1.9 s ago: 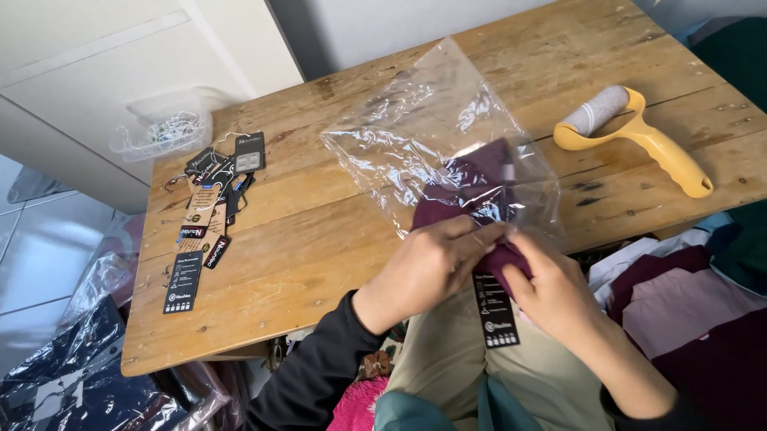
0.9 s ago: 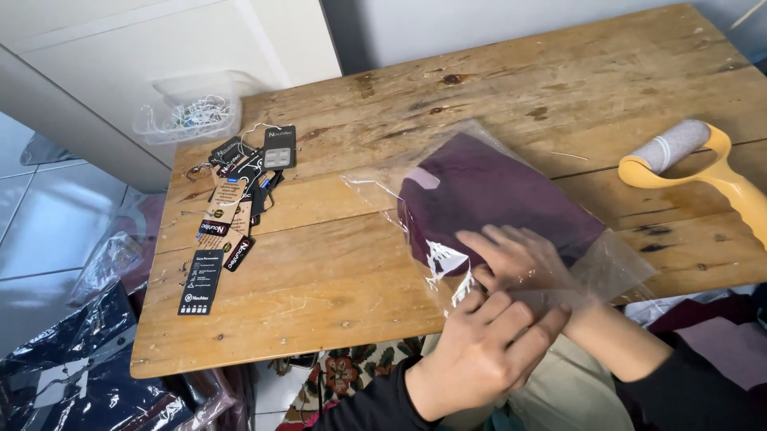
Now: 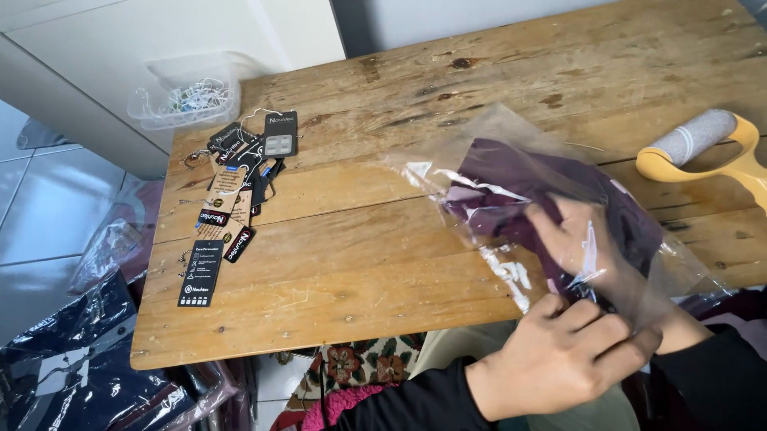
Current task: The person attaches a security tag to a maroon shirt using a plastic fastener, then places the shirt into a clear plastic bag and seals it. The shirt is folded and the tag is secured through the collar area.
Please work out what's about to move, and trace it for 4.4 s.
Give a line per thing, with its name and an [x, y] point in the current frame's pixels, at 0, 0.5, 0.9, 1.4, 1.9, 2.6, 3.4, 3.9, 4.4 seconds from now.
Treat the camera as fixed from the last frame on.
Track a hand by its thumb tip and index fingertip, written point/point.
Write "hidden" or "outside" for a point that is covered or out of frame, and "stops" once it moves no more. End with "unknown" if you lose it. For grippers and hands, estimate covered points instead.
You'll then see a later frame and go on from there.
folded maroon shirt with hang tag: [551, 215] [536, 239] [551, 251] [568, 257] [511, 233] [498, 220] [499, 229] [482, 192] [493, 178]
clear plastic bag: [551, 227] [531, 236] [543, 242] [556, 250] [552, 247] [546, 235] [550, 269] [522, 206] [539, 178]
left hand: [642, 333]/[657, 333] [648, 362]/[677, 364] [643, 367]/[666, 373] [650, 369]/[676, 372] [652, 372]/[675, 371] [570, 306]/[586, 305] [576, 409]/[557, 331] [469, 256]/[474, 249] [479, 197]/[480, 180]
right hand: [526, 211]/[547, 225] [530, 306]/[513, 250] [503, 281]/[535, 220] [544, 307]/[576, 244] [475, 247]/[472, 207] [589, 312]/[567, 267] [585, 321]/[562, 280] [564, 235]/[555, 230] [564, 200]/[543, 190]

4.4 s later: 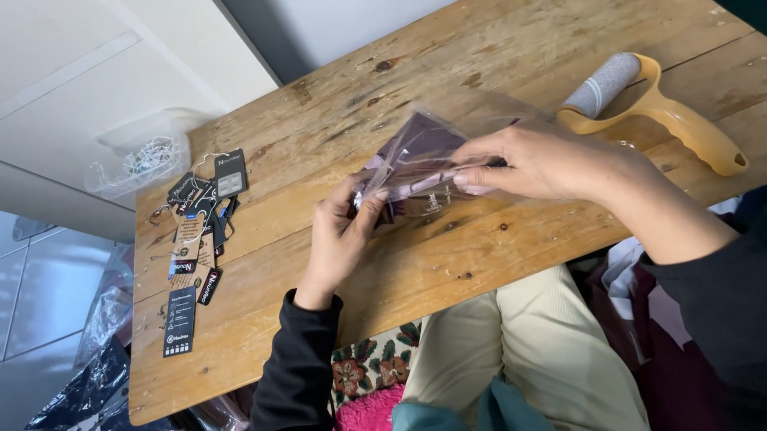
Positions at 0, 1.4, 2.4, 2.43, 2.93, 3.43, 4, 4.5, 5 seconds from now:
folded maroon shirt with hang tag: [419, 168] [415, 210] [415, 210] [415, 210] [415, 210] [415, 206] [409, 165] [417, 197] [407, 201]
clear plastic bag: [437, 162] [427, 233] [406, 209] [406, 208] [407, 214] [417, 205] [401, 166] [414, 197] [405, 199]
left hand: [385, 193]/[385, 176] [371, 346]/[378, 323] [363, 315]/[382, 274] [362, 311]/[380, 275] [376, 334]/[366, 291] [362, 312]/[358, 284] [214, 172]/[215, 198] [329, 178]/[311, 168] [325, 181]/[306, 144]
right hand: [463, 177]/[450, 171] [581, 332]/[539, 259] [514, 233]/[498, 216] [516, 236]/[494, 222] [508, 285]/[478, 243] [539, 245]/[507, 217] [549, 74]/[572, 70] [415, 87]/[424, 78] [342, 198]/[330, 168]

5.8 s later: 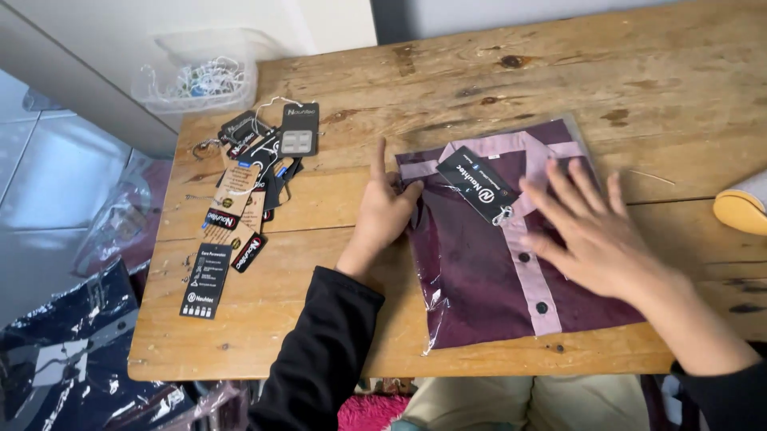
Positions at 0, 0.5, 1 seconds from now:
folded maroon shirt with hang tag: [518, 239] [523, 230] [331, 321]
clear plastic bag: [518, 237] [522, 230] [327, 319]
left hand: [418, 184]/[380, 137] [455, 178]/[461, 174] outside/[112, 383]
right hand: [521, 234]/[522, 176] [594, 266]/[619, 207] [464, 379]/[456, 333]

